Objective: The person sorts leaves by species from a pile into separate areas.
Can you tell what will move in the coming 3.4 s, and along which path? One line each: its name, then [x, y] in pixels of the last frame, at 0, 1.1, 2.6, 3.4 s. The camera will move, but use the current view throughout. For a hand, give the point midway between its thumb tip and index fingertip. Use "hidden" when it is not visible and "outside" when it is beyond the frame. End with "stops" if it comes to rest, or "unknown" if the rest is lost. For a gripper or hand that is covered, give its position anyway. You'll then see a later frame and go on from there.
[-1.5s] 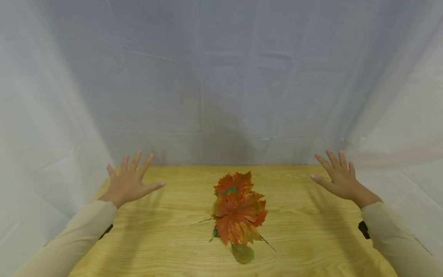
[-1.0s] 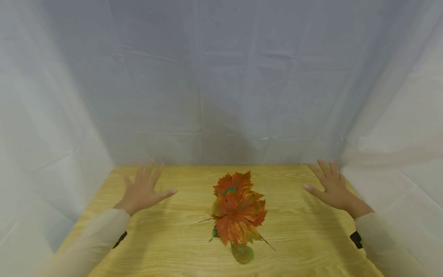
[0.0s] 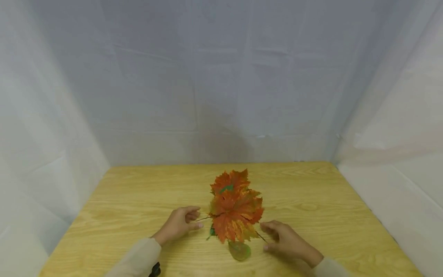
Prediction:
large orange maple leaf: [236, 216] [236, 215] [235, 216] [183, 181]
left hand: [197, 213] [198, 216] [198, 216] [154, 204]

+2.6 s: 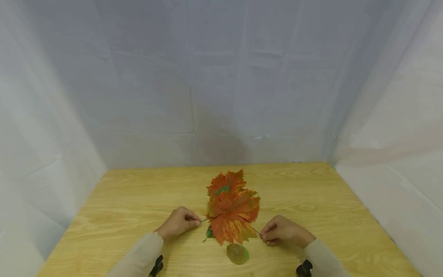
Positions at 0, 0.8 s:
large orange maple leaf: [233, 216] [179, 184]
left hand: [196, 219] [150, 209]

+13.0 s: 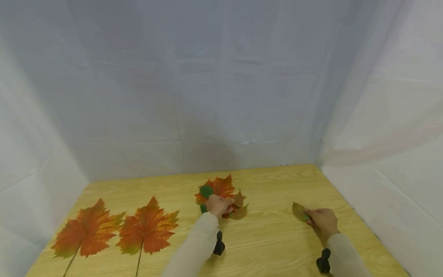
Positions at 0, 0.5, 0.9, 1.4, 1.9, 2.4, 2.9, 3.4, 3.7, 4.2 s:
small reddish-brown leaf: [238, 199] [238, 199] [249, 191] [278, 206] [285, 216] stops
left hand: [226, 198] [227, 200] [239, 194] [269, 209] [278, 219] [279, 219] [280, 219] [280, 219] [279, 223] [235, 201]

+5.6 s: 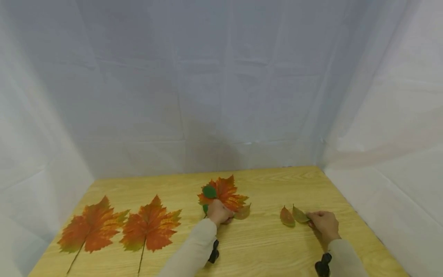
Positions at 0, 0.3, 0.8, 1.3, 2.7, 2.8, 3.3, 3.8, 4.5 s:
small brown-green leaf: [242, 212] [245, 213] [262, 213] [267, 219] [272, 216] stops
left hand: [226, 213] [229, 213] [245, 207] [259, 204] [267, 227] [267, 226] [269, 226] [260, 216] [196, 230]

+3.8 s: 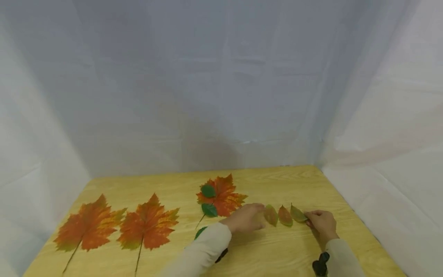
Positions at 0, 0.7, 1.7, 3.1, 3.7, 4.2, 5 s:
small dark green leaf: [209, 210] [209, 210] [209, 210] [206, 211] [205, 211] [204, 211] [269, 194]
left hand: [258, 215] [194, 228] [195, 234] stops
right hand: [298, 212] [298, 212] [299, 209] [205, 206] [205, 208] [204, 207] [265, 193]

